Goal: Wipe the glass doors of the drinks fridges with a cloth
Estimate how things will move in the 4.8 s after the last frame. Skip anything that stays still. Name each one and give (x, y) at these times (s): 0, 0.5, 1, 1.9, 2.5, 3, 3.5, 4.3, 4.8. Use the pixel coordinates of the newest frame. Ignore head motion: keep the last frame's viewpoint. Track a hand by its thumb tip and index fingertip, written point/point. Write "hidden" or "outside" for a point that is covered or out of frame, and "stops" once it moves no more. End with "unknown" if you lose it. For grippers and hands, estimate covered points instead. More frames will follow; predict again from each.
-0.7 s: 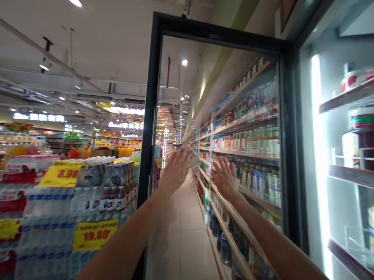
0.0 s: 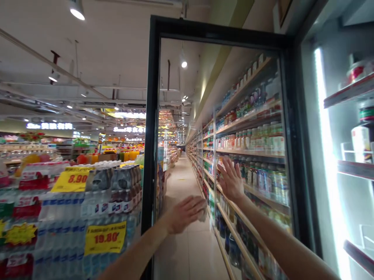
crumpled beige cloth: (200, 210) (189, 163) (183, 137) (189, 138) (188, 159) (174, 159) (190, 194) (199, 193) (203, 202)
left hand: (194, 207)/(203, 200) (187, 172)/(195, 163) (186, 151)/(188, 138) (191, 149)/(195, 137) (189, 169)/(195, 158) (174, 177)/(176, 164) (187, 202)/(195, 192) (192, 199)/(202, 191) (198, 205)/(209, 198)

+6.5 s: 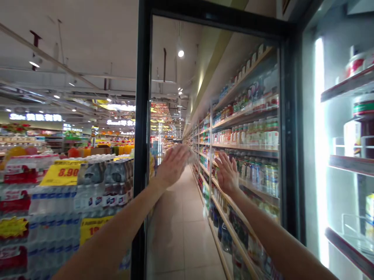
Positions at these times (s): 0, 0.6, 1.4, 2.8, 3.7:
crumpled beige cloth: (186, 154) (189, 179) (235, 157) (244, 165) (258, 186)
framed glass fridge door: (214, 159) (216, 163) (207, 163) (209, 160) (211, 162)
left hand: (184, 166)/(190, 155) (182, 180)/(191, 169) (187, 183)/(181, 159) (182, 186)/(185, 173) (182, 185)/(184, 171)
right hand: (218, 171)/(215, 158) (217, 171)/(214, 159) (173, 173)/(171, 159) (230, 176)/(232, 163) (243, 190)/(244, 178)

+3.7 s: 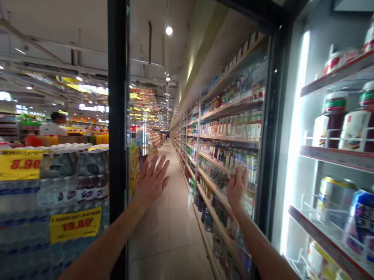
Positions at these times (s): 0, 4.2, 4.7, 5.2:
crumpled beige cloth: (240, 173) hidden hidden outside
framed glass fridge door: (198, 152) hidden outside outside

